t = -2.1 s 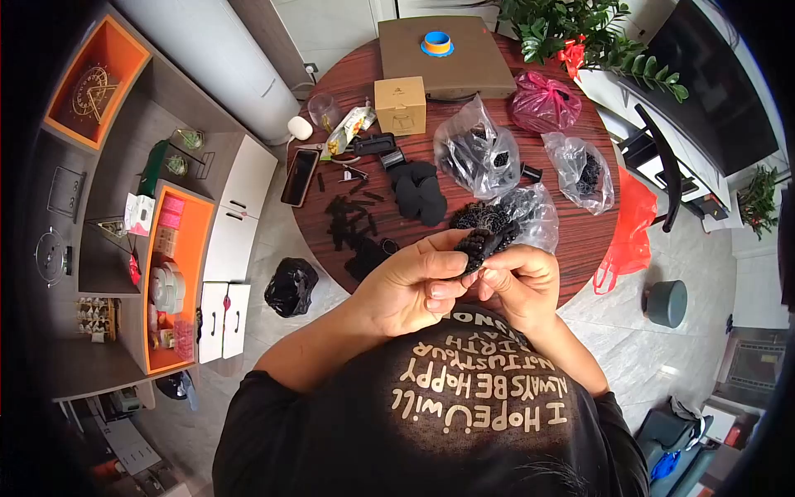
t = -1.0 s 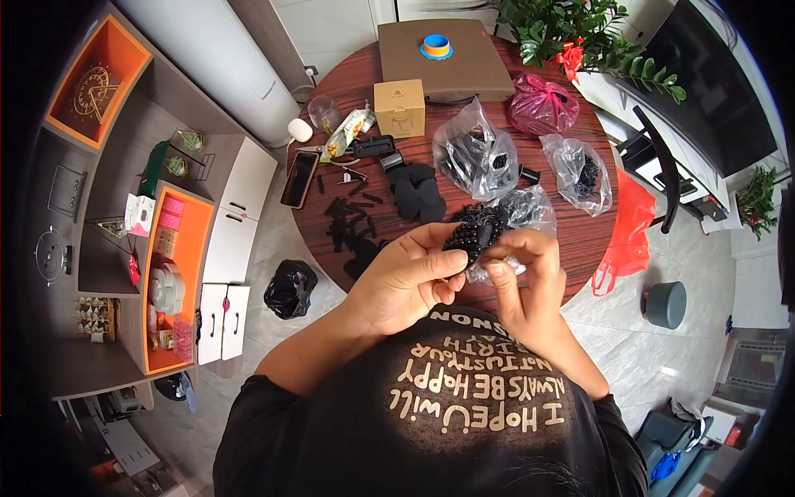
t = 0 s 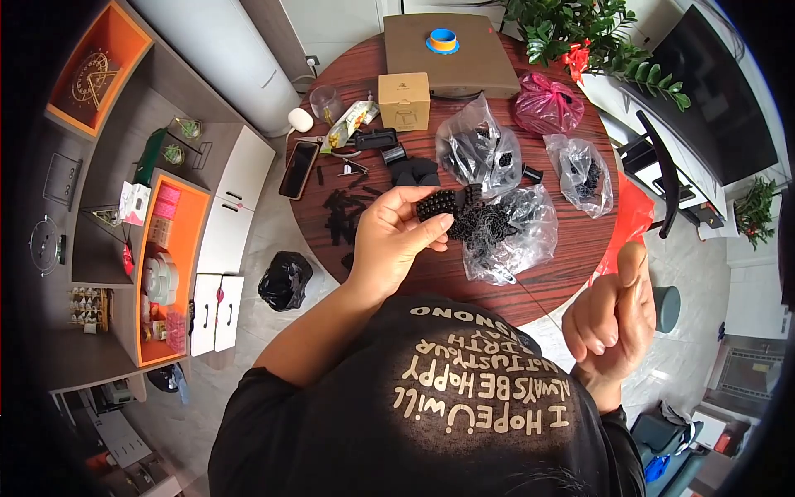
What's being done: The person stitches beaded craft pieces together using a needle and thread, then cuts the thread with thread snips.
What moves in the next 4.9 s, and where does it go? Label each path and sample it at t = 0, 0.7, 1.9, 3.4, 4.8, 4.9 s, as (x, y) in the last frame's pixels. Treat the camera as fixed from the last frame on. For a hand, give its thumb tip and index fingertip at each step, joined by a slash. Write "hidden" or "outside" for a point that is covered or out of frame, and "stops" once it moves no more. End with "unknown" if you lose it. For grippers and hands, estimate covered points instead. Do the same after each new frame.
black beaded bow: (452, 201) (469, 226) (468, 227) (477, 220) (495, 236) (497, 237)
sewing needle with thread: (489, 265) (499, 269) (562, 233) hidden hidden hidden
left hand: (446, 225)/(437, 192) (460, 258)/(449, 208) (457, 257)/(450, 213) (458, 252)/(454, 205) (470, 260)/(483, 219) (472, 262)/(486, 223)
right hand: (647, 286)/(640, 280) (498, 282)/(489, 261) (539, 239)/(553, 229) (575, 241)/(579, 236) (495, 266)/(496, 258) (495, 266)/(497, 259)

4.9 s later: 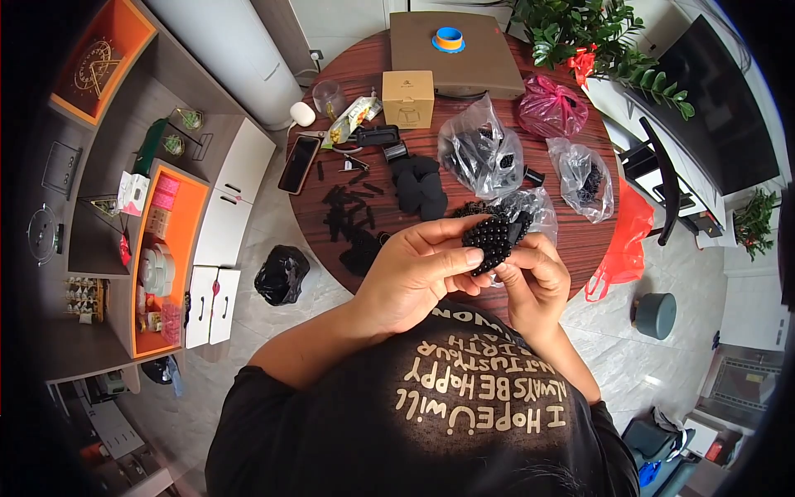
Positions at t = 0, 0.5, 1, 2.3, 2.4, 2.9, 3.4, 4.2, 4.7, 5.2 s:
black beaded bow: (498, 236) (501, 238) (492, 230) (484, 217) (484, 210) (484, 219) (490, 223) (497, 232) (499, 238) (506, 247)
left hand: (473, 260)/(488, 221) (473, 264)/(486, 221) (471, 258)/(479, 233) (461, 246)/(459, 232) (462, 249)/(462, 237) (458, 244)/(452, 223) (465, 253)/(461, 229) (466, 260)/(467, 233) (466, 255)/(475, 231) (472, 261)/(478, 244)
right hand: (495, 265)/(498, 258) (496, 266)/(506, 257) (511, 265)/(524, 254) (498, 273)/(494, 256) (491, 270)/(488, 254) (506, 244)/(495, 243) (513, 232)/(504, 221) (534, 253)/(532, 246) (501, 269)/(501, 261) (494, 270)/(498, 265)

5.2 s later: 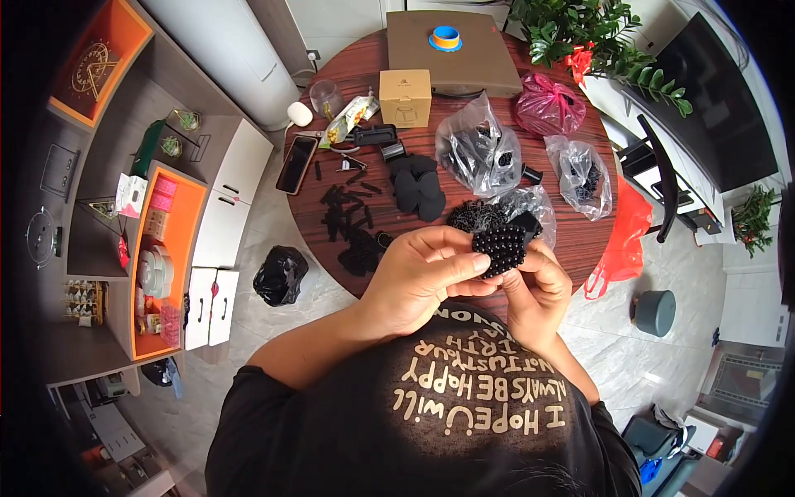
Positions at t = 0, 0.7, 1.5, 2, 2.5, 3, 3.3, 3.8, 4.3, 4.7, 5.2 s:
black beaded bow: (507, 245) (500, 236) (473, 204) (478, 210) (483, 210) (497, 229) (502, 233) (493, 232) (499, 241) (498, 243) (487, 241)
sewing needle with thread: hidden hidden (488, 254) (484, 253) (495, 259) hidden hidden hidden hidden hidden (526, 225)
left hand: (473, 260)/(479, 242) (472, 264)/(469, 247) (454, 238)/(448, 216) (454, 245)/(458, 232) (454, 238)/(450, 212) (469, 252)/(469, 230) (468, 256)/(470, 233) (463, 256)/(462, 232) (461, 257)/(461, 236) (471, 261)/(480, 234) (461, 247)/(472, 230)
right hand: (495, 268)/(499, 263) (510, 263)/(535, 251) (502, 263)/(496, 252) (493, 262)/(487, 258) (505, 243)/(495, 240) (494, 236)/(479, 224) (505, 234)/(486, 218) (532, 233)/(531, 229) (552, 243)/(551, 243) (518, 237)/(529, 217) (517, 239)/(525, 226)

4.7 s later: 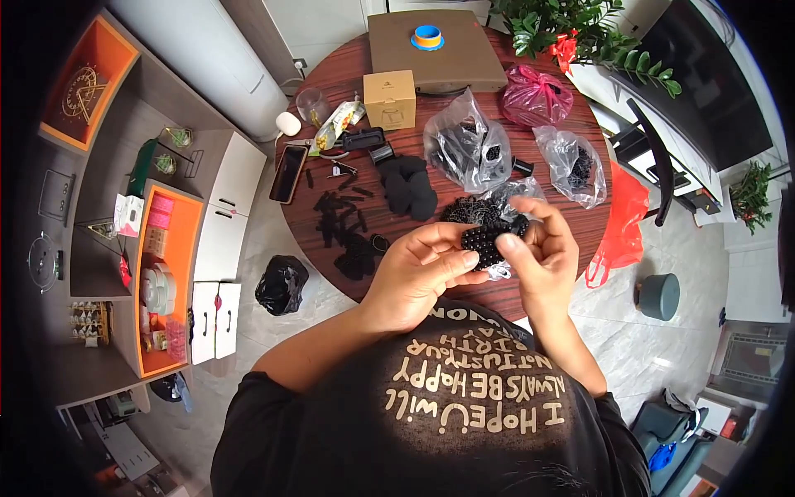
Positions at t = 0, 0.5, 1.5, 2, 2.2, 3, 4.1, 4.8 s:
black beaded bow: (494, 240) (483, 238) (495, 241) (503, 252) (497, 252) (454, 199) (484, 221) (490, 241)
sewing needle with thread: hidden (522, 220) hidden hidden hidden (558, 237) (533, 228) hidden
left hand: (469, 259)/(476, 232) (458, 246)/(467, 229) (464, 251)/(476, 236) (467, 262)/(478, 250) (469, 260)/(478, 249) (440, 218)/(436, 203) (457, 256)/(450, 232) (465, 263)/(464, 243)
right hand: (514, 232)/(524, 212) (514, 234)/(521, 221) (495, 265)/(496, 257) (489, 269)/(497, 266) (497, 264)/(508, 261) (558, 257)/(553, 243) (512, 241)/(503, 232) (495, 241)/(479, 220)

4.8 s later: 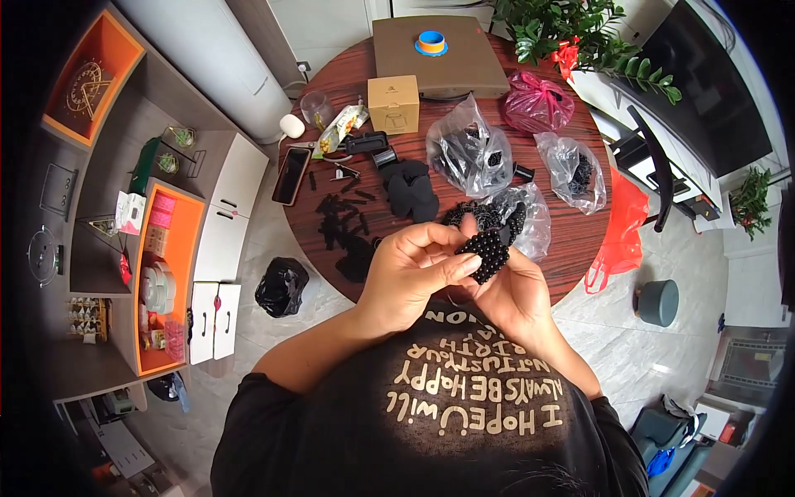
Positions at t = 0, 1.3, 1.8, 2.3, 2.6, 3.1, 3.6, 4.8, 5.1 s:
black beaded bow: (492, 246) (497, 257) (505, 262) (514, 266) (512, 264) (495, 247) (449, 205) (467, 218) (473, 217)
sewing needle with thread: hidden hidden hidden hidden hidden hidden (570, 254) (478, 258) (474, 255)
left hand: (467, 268)/(466, 248) (467, 269)/(476, 245) (470, 271)/(476, 254) (475, 278)/(484, 260) (472, 276)/(480, 259) (472, 267)/(470, 247) (440, 226)/(435, 211) (451, 255)/(445, 236) (449, 258)/(455, 247)
right hand: (496, 246)/(481, 225) (492, 278)/(489, 273) (490, 277)/(492, 273) (492, 280)/(497, 271) (497, 275)/(509, 249) (528, 264)/(547, 232) (568, 276)/(567, 269) (491, 269)/(484, 264) (485, 271)/(481, 269)

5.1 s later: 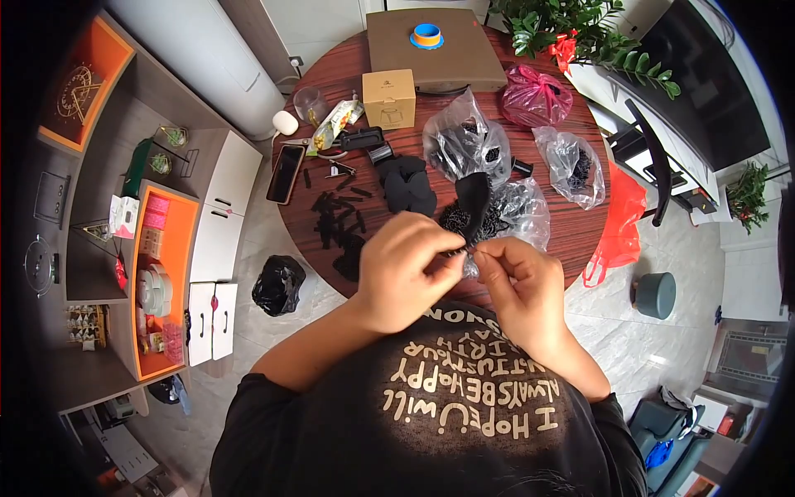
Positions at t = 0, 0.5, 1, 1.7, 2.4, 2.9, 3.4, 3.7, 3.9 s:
black beaded bow: (471, 211) (499, 254) (502, 273) (503, 298) (507, 309) (505, 302) (505, 304) (503, 302) (505, 298)
left hand: (447, 253)/(453, 242) (462, 267)/(477, 263) (465, 284)/(466, 268) (466, 292)/(477, 277) (469, 300)/(482, 284) (468, 292)/(480, 277) stops
right hand: (484, 266)/(480, 264) (491, 244)/(495, 245) (573, 198)/(567, 194) (499, 284)/(494, 277) (485, 296)/(486, 291) (493, 291)/(491, 286) (495, 290)/(492, 287) (490, 291)/(494, 289) (492, 281)/(507, 272)

